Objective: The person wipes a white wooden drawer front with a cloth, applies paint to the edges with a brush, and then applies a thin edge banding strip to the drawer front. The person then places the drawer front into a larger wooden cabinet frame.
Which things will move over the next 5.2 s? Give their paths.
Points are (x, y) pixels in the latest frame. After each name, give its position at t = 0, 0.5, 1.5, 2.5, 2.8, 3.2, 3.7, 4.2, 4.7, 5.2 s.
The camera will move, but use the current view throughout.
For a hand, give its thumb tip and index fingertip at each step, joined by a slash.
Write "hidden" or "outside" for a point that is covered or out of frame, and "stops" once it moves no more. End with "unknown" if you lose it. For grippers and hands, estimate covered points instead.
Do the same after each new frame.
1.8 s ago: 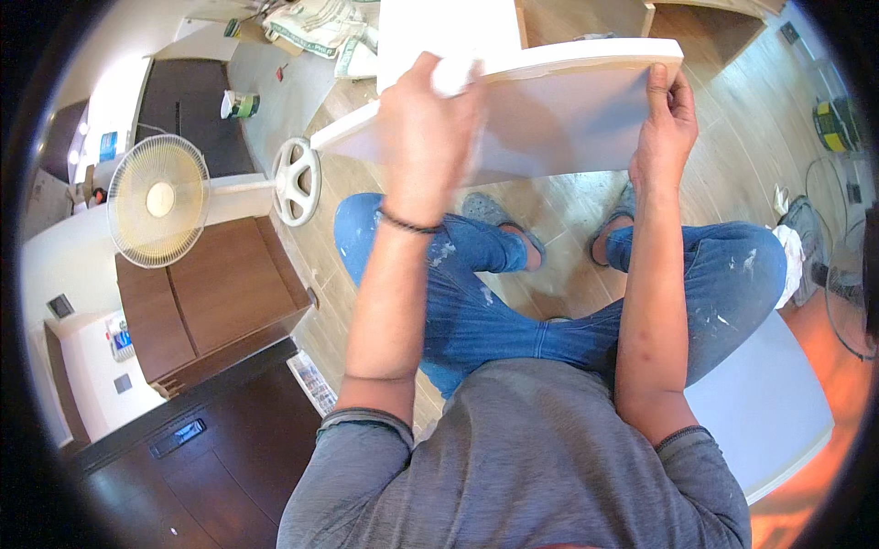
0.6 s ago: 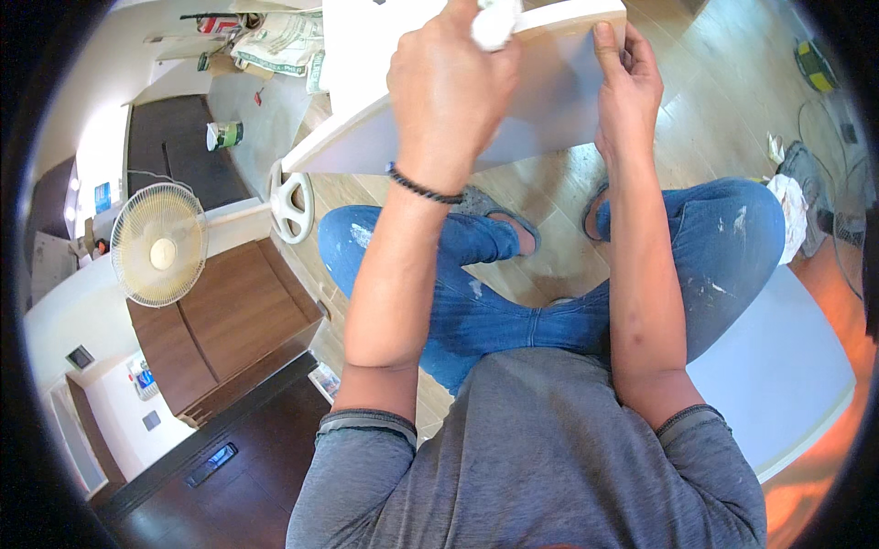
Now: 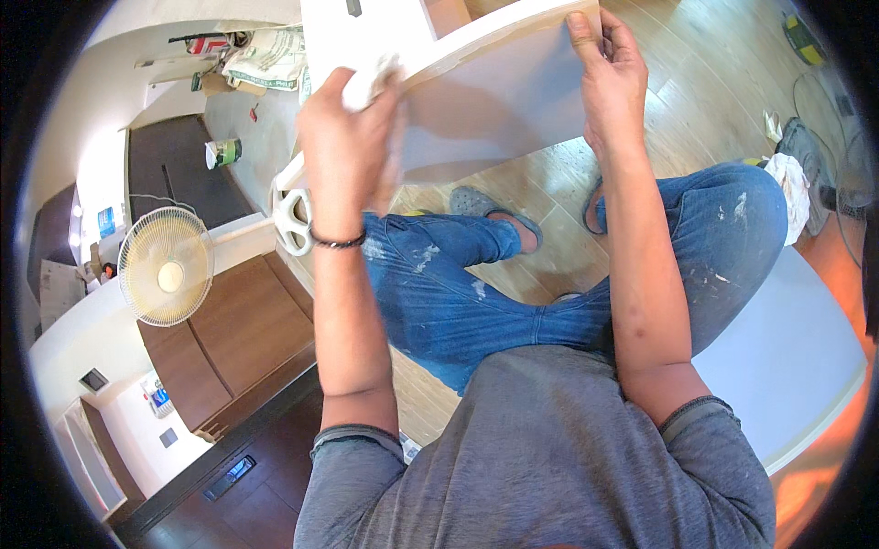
stained white cloth: (376, 93) (375, 103) (433, 40) (593, 192) (584, 177) (604, 49) (721, 129) (685, 111) (626, 47) (644, 50)
left hand: (406, 75)/(383, 66) (392, 81)/(371, 80) (467, 43)/(423, 28) (586, 148)/(587, 102) (534, 161)/(496, 116) (513, 185)/(493, 171) (304, 133)/(297, 119) (260, 148)/(280, 141) (249, 163)/(273, 153) (255, 160)/(280, 154)
right hand: (577, 14)/(583, 6) (574, 14)/(580, 6) (571, 12)/(573, 2) (677, 125)/(578, 63) (662, 101)/(598, 57) outside (759, 42)/outside (653, 4)/(650, 3) outside outside

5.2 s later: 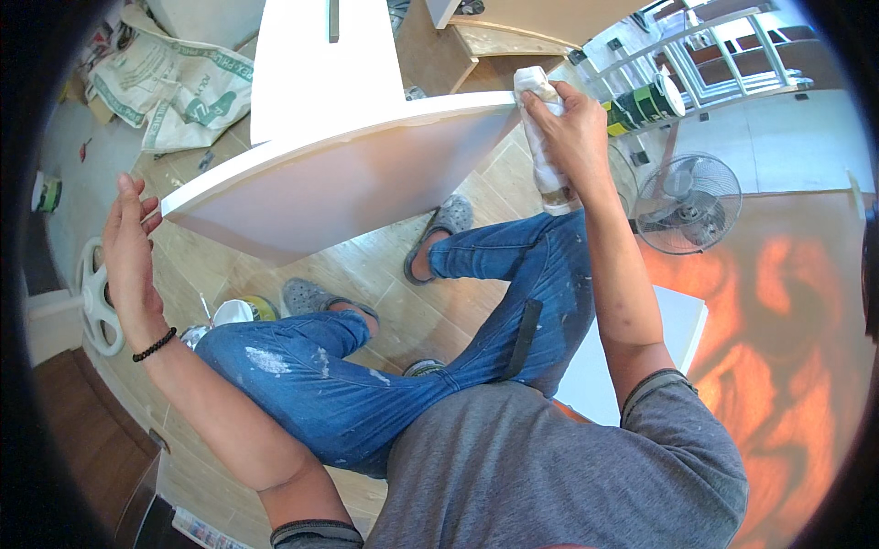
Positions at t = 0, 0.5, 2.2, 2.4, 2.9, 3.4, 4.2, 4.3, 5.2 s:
stained white cloth: (544, 140) (546, 136) (551, 138) (492, 119) (489, 122) (528, 125) (495, 101) (533, 127) (509, 100)
left hand: (127, 174)/(140, 186) (133, 179)/(155, 192) (132, 177)/(163, 195) (132, 174)/(162, 193) (130, 177)/(157, 194) (128, 180)/(157, 195) (127, 176)/(150, 193) (129, 178)/(153, 196) (131, 176)/(158, 197)
right hand: (527, 96)/(539, 93) (525, 92)/(535, 88) (524, 97)/(537, 89) (475, 99)/(490, 84) (476, 102)/(488, 86) (511, 99)/(525, 88) (487, 102)/(498, 93) (519, 101)/(528, 93) (504, 111)/(505, 93)

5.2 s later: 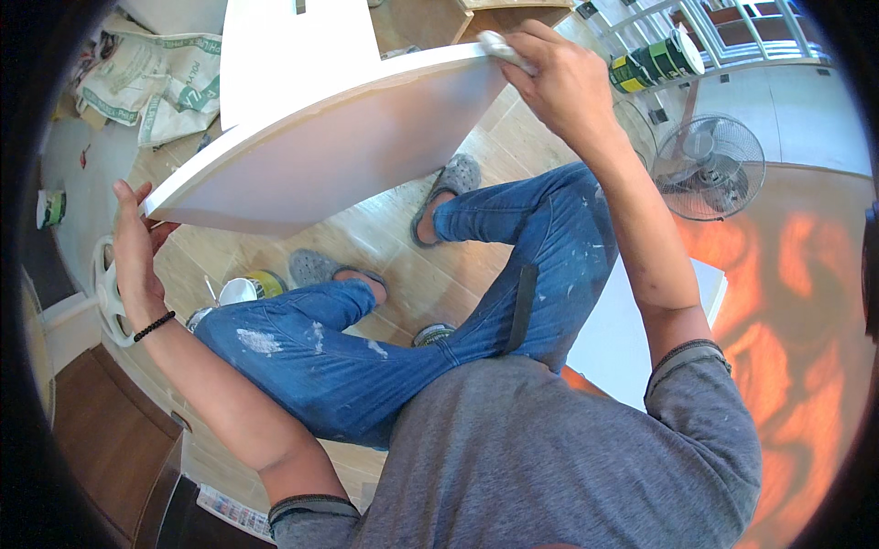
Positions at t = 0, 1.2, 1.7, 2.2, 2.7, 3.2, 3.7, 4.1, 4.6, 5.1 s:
stained white cloth: (503, 52) (486, 58) (567, 58) (499, 53) (440, 53) (371, 79) (385, 71) (380, 72) (327, 90) (353, 78)
left hand: (121, 179)/(153, 190) (122, 175)/(148, 184) (124, 177)/(148, 187) (128, 170)/(144, 181) (130, 168)/(149, 182) (127, 170)/(146, 181) (126, 171)/(144, 181) (128, 168)/(145, 181) (128, 171)/(144, 183) (137, 156)/(152, 173)
right hand: (498, 64)/(497, 45) (504, 66)/(491, 46) (549, 41)/(553, 23) (488, 45)/(494, 42) (458, 57)/(458, 51) (412, 72)/(404, 70) (421, 69)/(420, 68) (412, 69)/(400, 66) (363, 80)/(369, 82) (385, 74)/(375, 70)

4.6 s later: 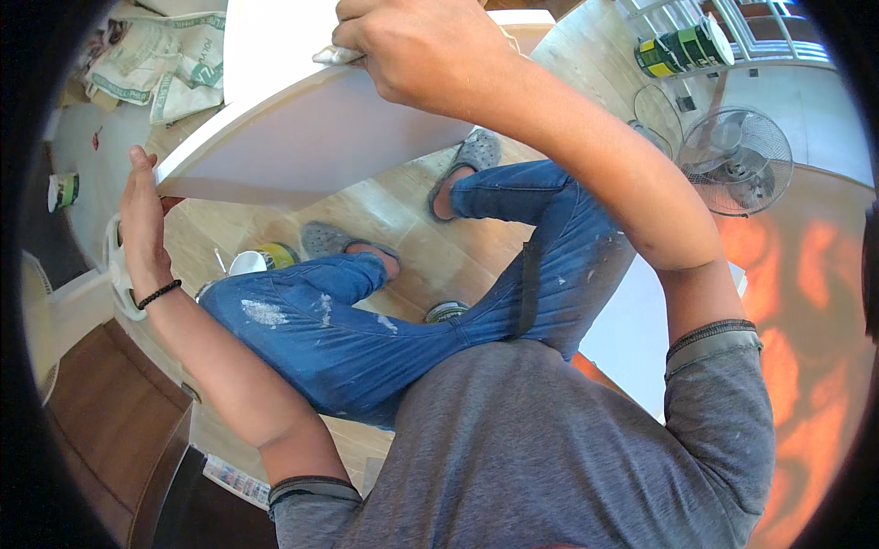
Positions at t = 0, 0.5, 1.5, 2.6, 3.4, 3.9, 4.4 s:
stained white cloth: (338, 56) (366, 44) (415, 38) (448, 34) (331, 71) (408, 65) (567, 4)
right hand: (376, 46)/(382, 48) (400, 41)/(390, 37) (452, 40)/(446, 38) (481, 39)/(477, 36) (365, 66)/(365, 60) (281, 107)/(279, 97) (579, 16)/outside

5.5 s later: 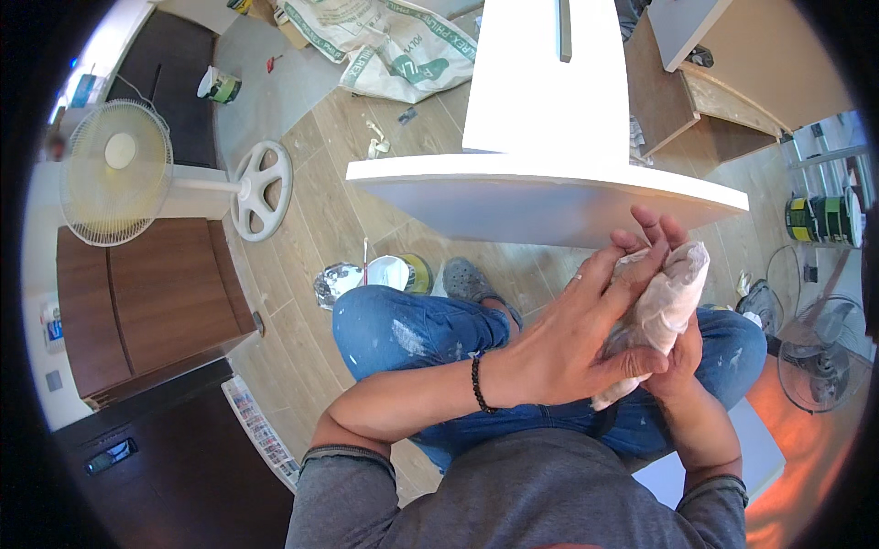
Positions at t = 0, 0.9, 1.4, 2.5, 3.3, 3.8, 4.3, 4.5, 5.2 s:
stained white cloth: (659, 316) (352, 208) (439, 194) (417, 219) (493, 230) (709, 203) (667, 204) (693, 199) (671, 197)
left hand: (661, 374)/(652, 241) (353, 182)/(329, 163) (445, 164)/(419, 147) (425, 162)/(388, 149) (515, 176)/(473, 158) (722, 203)/(707, 171) (686, 189)/(680, 161) (706, 198)/(706, 176) (688, 182)/(691, 165)
right hand: (695, 300)/(658, 209) (694, 263)/(663, 207) (713, 269)/(688, 220) (779, 219)/(777, 205) (675, 223)/(670, 192) (680, 217)/(675, 195) (682, 214)/(678, 190) (681, 214)/(678, 194) (674, 209)/(676, 188)

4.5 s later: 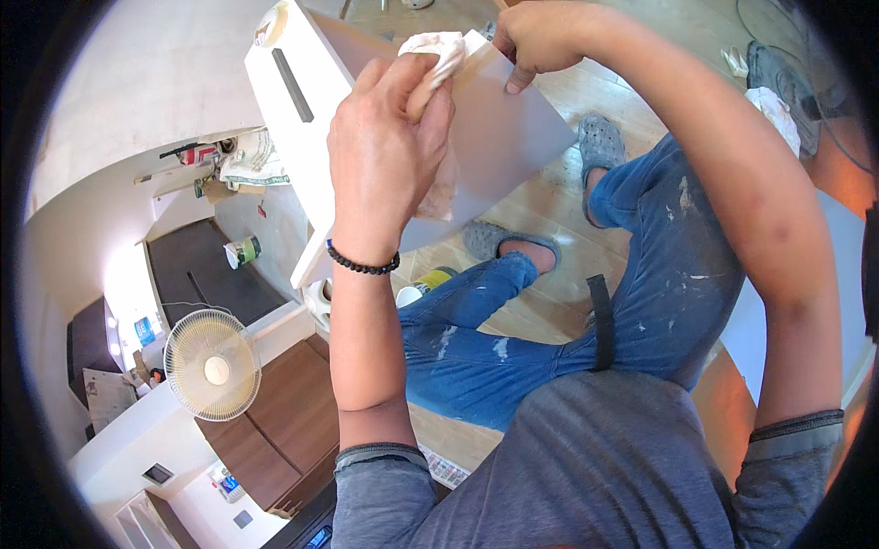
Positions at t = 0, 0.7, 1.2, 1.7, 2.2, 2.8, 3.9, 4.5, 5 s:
stained white cloth: (437, 103) (420, 126) (396, 147) (388, 149) (407, 127) (396, 134) (398, 131) (412, 115) (403, 125)
left hand: (445, 88)/(431, 69) (415, 101)/(414, 79) (401, 114)/(410, 85) (394, 124)/(412, 93) (401, 111)/(425, 78) (392, 127)/(419, 94) (389, 129)/(417, 95) (396, 113)/(429, 84) (394, 122)/(424, 91)

